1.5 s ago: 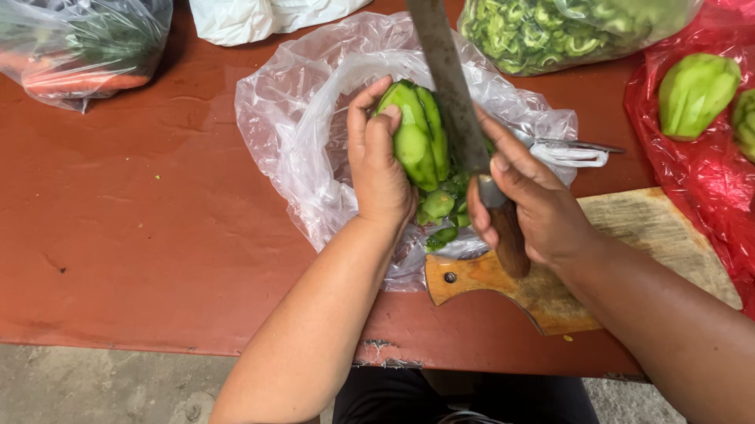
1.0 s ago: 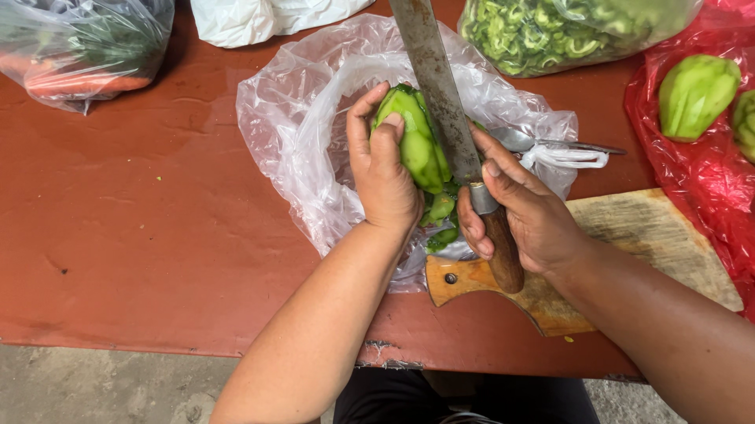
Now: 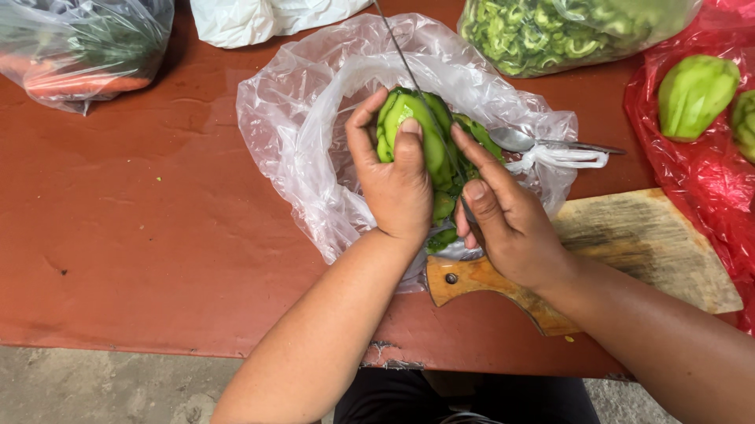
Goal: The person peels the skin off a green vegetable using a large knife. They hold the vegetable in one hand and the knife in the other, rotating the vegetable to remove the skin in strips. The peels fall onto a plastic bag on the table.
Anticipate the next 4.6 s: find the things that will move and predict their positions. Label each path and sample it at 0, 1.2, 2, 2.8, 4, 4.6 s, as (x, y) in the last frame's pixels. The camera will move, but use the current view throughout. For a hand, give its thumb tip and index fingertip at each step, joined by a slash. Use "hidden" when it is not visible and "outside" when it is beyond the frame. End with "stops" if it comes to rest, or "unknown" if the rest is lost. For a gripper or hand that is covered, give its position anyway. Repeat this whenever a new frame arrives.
green chayote: (421, 137) (410, 125) (420, 133) (424, 134) (425, 144) (427, 145)
large knife with wooden handle: (436, 132) (397, 154) (397, 155) (401, 148) (405, 125) (415, 128)
left hand: (410, 124)/(385, 96) (374, 92)/(399, 90) (390, 95)/(413, 99) (404, 97)/(425, 107) (413, 96)/(435, 110) (419, 96)/(433, 102)
right hand: (472, 187)/(457, 134) (461, 205)/(452, 137) (456, 200)/(452, 141) (458, 192)/(455, 130) (465, 176)/(459, 126) (476, 178)/(470, 113)

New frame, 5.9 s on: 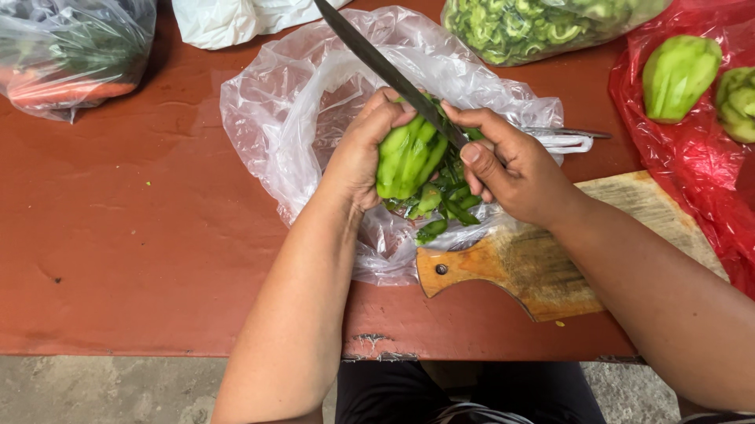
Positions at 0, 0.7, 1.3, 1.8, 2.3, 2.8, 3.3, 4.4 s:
green chayote: (410, 151) (413, 153) (416, 159) (402, 170) (399, 134) (413, 136) (414, 139) (400, 145)
large knife with wooden handle: (419, 102) (424, 105) (429, 104) (404, 113) (408, 104) (382, 140) (386, 129) (421, 95)
left hand: (406, 106)/(418, 96) (414, 116)/(413, 106) (421, 125)/(423, 111) (400, 137)/(423, 124) (382, 94)/(388, 84) (396, 92)/(404, 98) (399, 98)/(411, 97) (416, 105)/(402, 100)
right hand: (466, 151)/(444, 112) (471, 150)/(445, 104) (468, 141)/(448, 119) (472, 163)/(438, 122) (459, 159)/(450, 101) (444, 180)/(444, 107) (445, 172)/(443, 109) (458, 159)/(467, 92)

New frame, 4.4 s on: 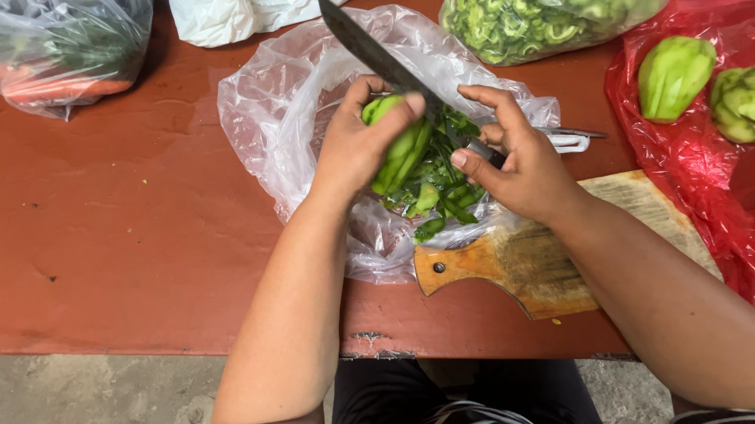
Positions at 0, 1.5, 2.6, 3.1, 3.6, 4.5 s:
green chayote: (398, 145) (397, 118) (404, 125) (408, 131) (406, 135) (405, 144)
large knife with wooden handle: (419, 94) (383, 136) (389, 123) (386, 128) (385, 122) (405, 109)
left hand: (413, 105)/(399, 99) (361, 88)/(381, 77) (376, 88)/(390, 92) (386, 92)/(410, 102) (390, 92)/(407, 103) (391, 96)/(410, 85)
right hand: (456, 159)/(464, 92) (443, 185)/(431, 123) (441, 174)/(432, 127) (444, 172)/(435, 121) (448, 168)/(439, 114) (459, 165)/(442, 104)

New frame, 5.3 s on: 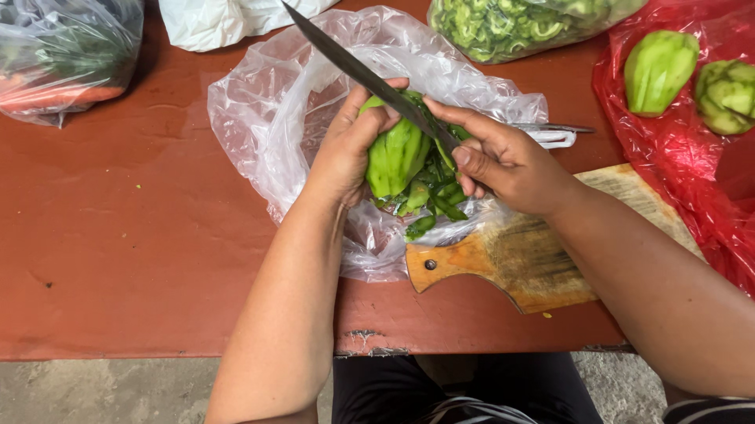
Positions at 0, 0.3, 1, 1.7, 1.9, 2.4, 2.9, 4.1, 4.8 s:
green chayote: (398, 146) (399, 144) (385, 124) (399, 127) (399, 128) (402, 133) (403, 137) (400, 137) (407, 138)
large knife with wooden handle: (403, 106) (415, 98) (409, 90) (375, 128) (376, 126) (383, 103) (388, 104) (398, 102) (423, 94)
left hand: (392, 113)/(404, 83) (395, 114)/(401, 92) (356, 76)/(397, 84) (374, 86)/(392, 88) (375, 86)/(399, 99) (380, 89)/(402, 91) (385, 90)/(403, 90) (396, 116)/(403, 78) (413, 125)/(406, 84)
right hand: (455, 156)/(430, 107) (459, 142)/(432, 110) (450, 150)/(446, 86) (432, 174)/(425, 107) (433, 172)/(423, 108) (440, 161)/(429, 106) (443, 155)/(427, 109) (451, 157)/(436, 97) (456, 139)/(436, 100)

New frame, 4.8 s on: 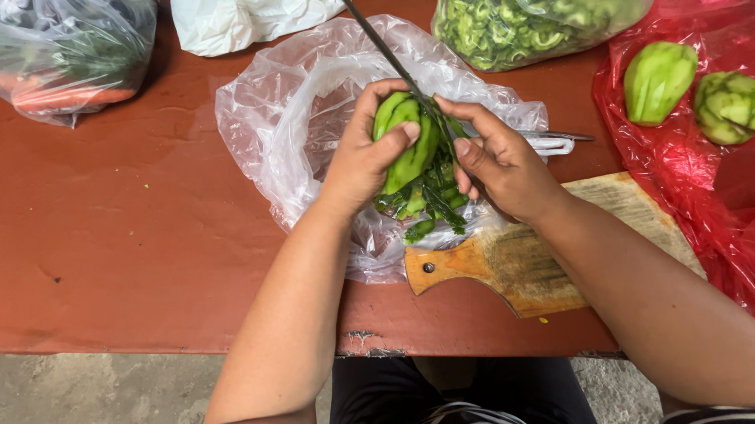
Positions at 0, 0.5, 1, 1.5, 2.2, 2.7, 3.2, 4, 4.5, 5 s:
green chayote: (407, 141) (392, 130) (400, 126) (400, 131) (405, 138) (411, 143) (411, 148) (400, 129) (403, 128) (408, 131)
large knife with wooden handle: (422, 99) (455, 106) (386, 122) (389, 122) (390, 112) (399, 102) (412, 103) (397, 112) (391, 121) (395, 109)
left hand: (412, 129)/(407, 89) (375, 110)/(403, 88) (374, 88)/(397, 86) (377, 93)/(397, 84) (378, 94)/(406, 87) (395, 107)/(409, 86) (403, 115)/(417, 90) (377, 94)/(401, 92) (371, 92)/(396, 85) (372, 96)/(387, 81)
right hand: (455, 143)/(436, 105) (471, 127)/(454, 89) (439, 171)/(429, 111) (439, 172)/(431, 107) (443, 162)/(431, 117) (443, 153)/(434, 110) (452, 149)/(436, 108) (448, 165)/(436, 109) (439, 167)/(433, 105) (440, 159)/(431, 109)

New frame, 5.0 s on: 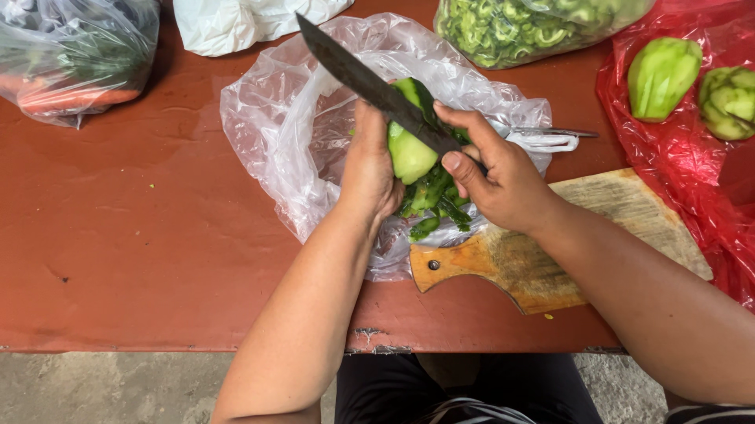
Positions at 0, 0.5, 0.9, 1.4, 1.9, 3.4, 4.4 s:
green chayote: (412, 131) (412, 136) (412, 140) (411, 146) (413, 152) (419, 149) (396, 133)
large knife with wooden handle: (399, 108) (399, 105) (410, 101) (411, 102) (443, 112) (424, 95) (405, 110)
left hand: (376, 96)/(391, 81) (380, 91)/(414, 85) (395, 104)/(410, 88) (397, 109)/(421, 94) (399, 117)/(430, 105) (415, 114)/(426, 104) (372, 97)/(404, 82)
right hand: (444, 158)/(435, 109) (449, 155)/(437, 107) (451, 151)/(438, 106) (457, 149)/(441, 102) (473, 136)/(443, 111) (460, 147)/(448, 98) (448, 156)/(436, 105)

